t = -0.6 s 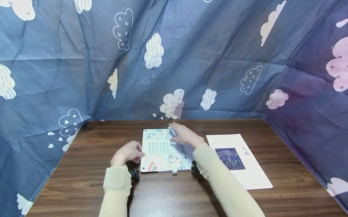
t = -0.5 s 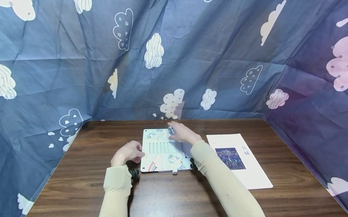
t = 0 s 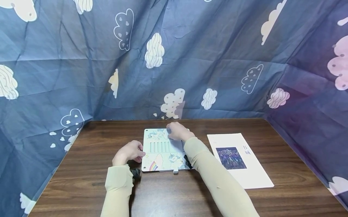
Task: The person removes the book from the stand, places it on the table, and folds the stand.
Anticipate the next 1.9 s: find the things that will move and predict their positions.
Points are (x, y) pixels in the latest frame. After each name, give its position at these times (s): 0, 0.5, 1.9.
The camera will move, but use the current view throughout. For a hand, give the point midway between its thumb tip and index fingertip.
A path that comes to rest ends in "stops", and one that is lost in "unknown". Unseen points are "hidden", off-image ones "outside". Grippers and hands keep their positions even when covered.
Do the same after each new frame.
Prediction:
right hand: (173, 132) (170, 137) (178, 167)

